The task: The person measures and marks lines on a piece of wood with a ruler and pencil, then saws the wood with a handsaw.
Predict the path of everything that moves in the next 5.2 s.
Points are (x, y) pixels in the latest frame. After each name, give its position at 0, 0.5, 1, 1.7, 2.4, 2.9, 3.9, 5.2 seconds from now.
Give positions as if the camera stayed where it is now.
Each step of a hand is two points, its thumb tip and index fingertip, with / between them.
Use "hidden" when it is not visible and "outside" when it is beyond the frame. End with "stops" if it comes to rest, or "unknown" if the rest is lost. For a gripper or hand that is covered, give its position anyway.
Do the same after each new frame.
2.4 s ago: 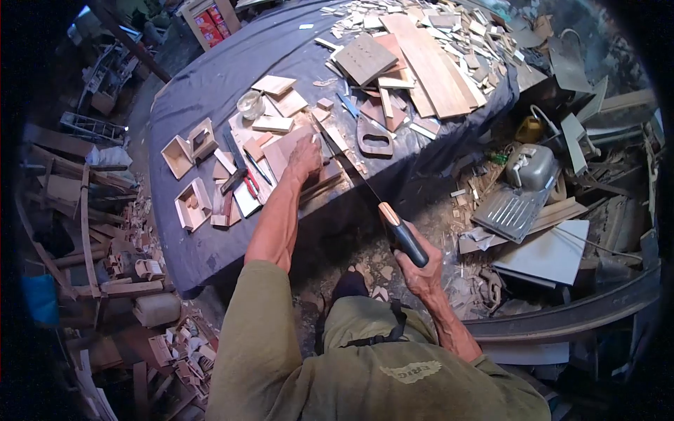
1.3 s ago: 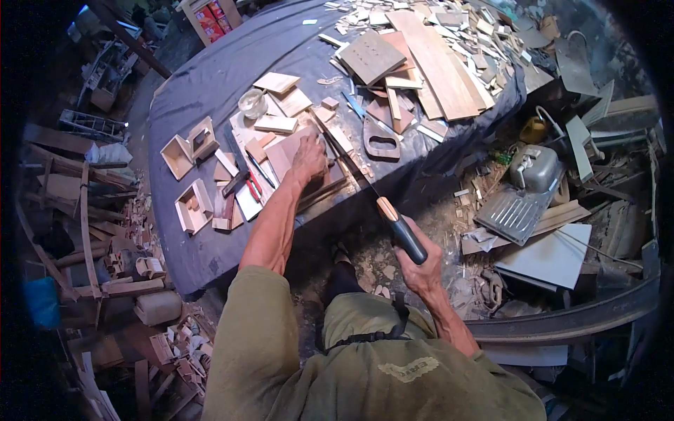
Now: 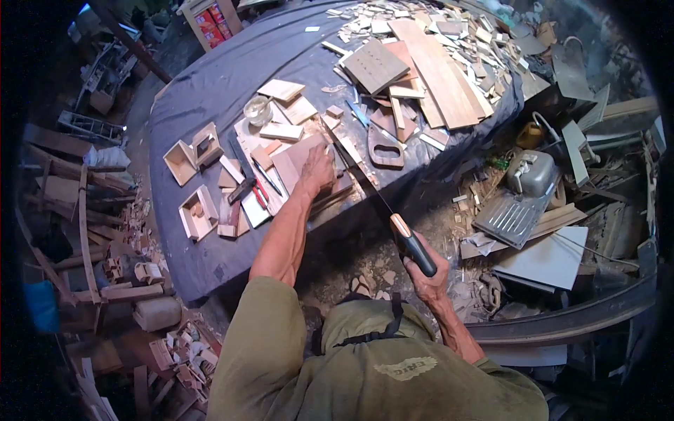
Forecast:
handsaw with black and orange handle: (395, 218) (403, 230) (393, 213) (394, 216) (393, 216) (392, 212) (402, 235) (403, 235)
left hand: (334, 169)/(331, 152) (333, 168)/(330, 155) (335, 168)/(330, 157) (328, 147)/(324, 141) stops
right hand: (409, 262)/(413, 234) (418, 275)/(423, 243) (411, 258)/(415, 226) (411, 261)/(414, 229) (407, 262)/(413, 230) (407, 255)/(410, 225) (415, 274)/(420, 246) (418, 272)/(421, 243)

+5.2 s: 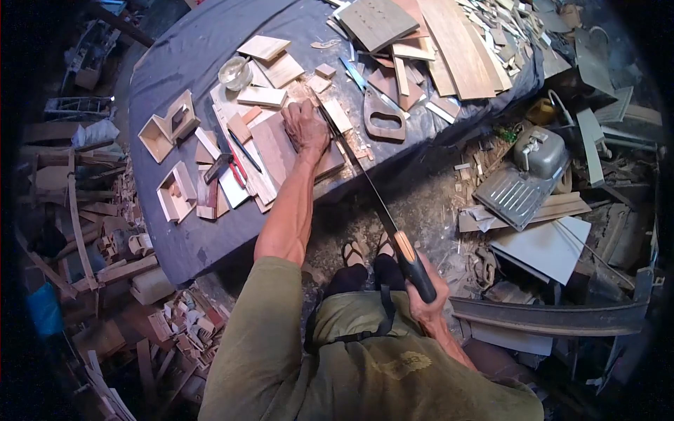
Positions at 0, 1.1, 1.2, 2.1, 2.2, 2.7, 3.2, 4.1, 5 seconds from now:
handsaw with black and orange handle: (398, 234) (387, 212) (385, 209) (392, 218) (404, 243) (405, 242) (392, 211) (385, 201) (382, 195)
right hand: (411, 277)/(418, 247) (400, 262)/(407, 229) (399, 258)/(407, 226) (407, 265)/(412, 235) (414, 283)/(419, 254) (416, 284)/(420, 256) (407, 261)/(412, 229) (401, 252)/(406, 220) (399, 251)/(402, 218)

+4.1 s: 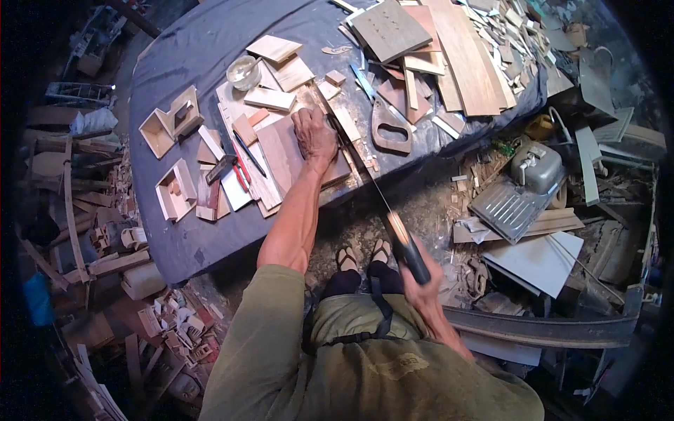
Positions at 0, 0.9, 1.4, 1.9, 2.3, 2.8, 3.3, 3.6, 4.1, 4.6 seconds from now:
handsaw with black and orange handle: (392, 215) (389, 209) (389, 212) (396, 220) (394, 216) (401, 236) (406, 247) (407, 241) (386, 204) (389, 213)
right hand: (404, 265)/(411, 235) (402, 263)/(408, 232) (402, 261)/(408, 231) (408, 274)/(415, 243) (407, 265)/(413, 236) (412, 283)/(418, 255) (411, 285)/(419, 256) (410, 286)/(420, 256) (398, 254)/(405, 223) (401, 261)/(408, 230)

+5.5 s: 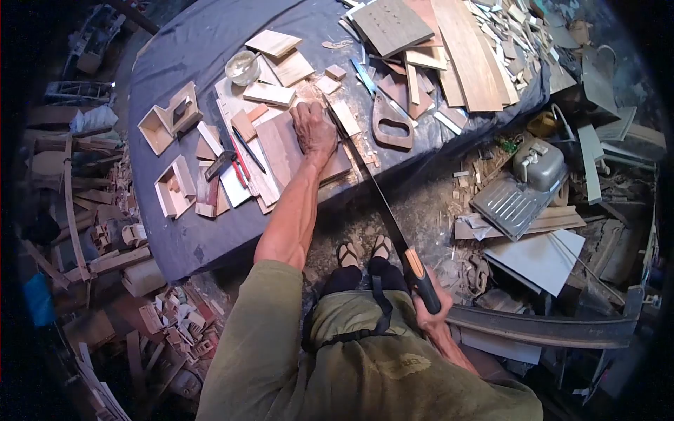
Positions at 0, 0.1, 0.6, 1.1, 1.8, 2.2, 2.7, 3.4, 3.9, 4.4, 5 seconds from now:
handsaw with black and orange handle: (409, 252) (397, 224) (393, 212) (390, 199) (411, 257) (406, 243) (414, 260) (388, 202) (395, 218) (406, 248) (401, 236)
right hand: (416, 287)/(423, 260) (408, 267)/(414, 238) (406, 259)/(413, 230) (403, 251)/(410, 219) (419, 294)/(424, 268) (416, 284)/(420, 258) (419, 295)/(425, 270) (402, 255)/(407, 224) (407, 271)/(414, 242) (413, 287)/(419, 260) (412, 283)/(419, 254)

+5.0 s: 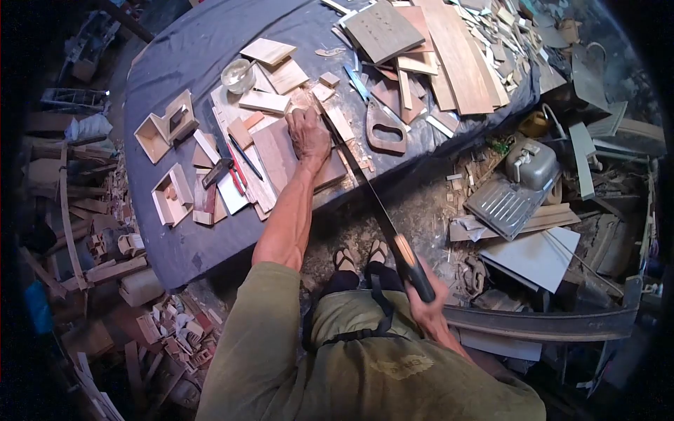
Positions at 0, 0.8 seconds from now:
handsaw with black and orange handle: (398, 238) (406, 255)

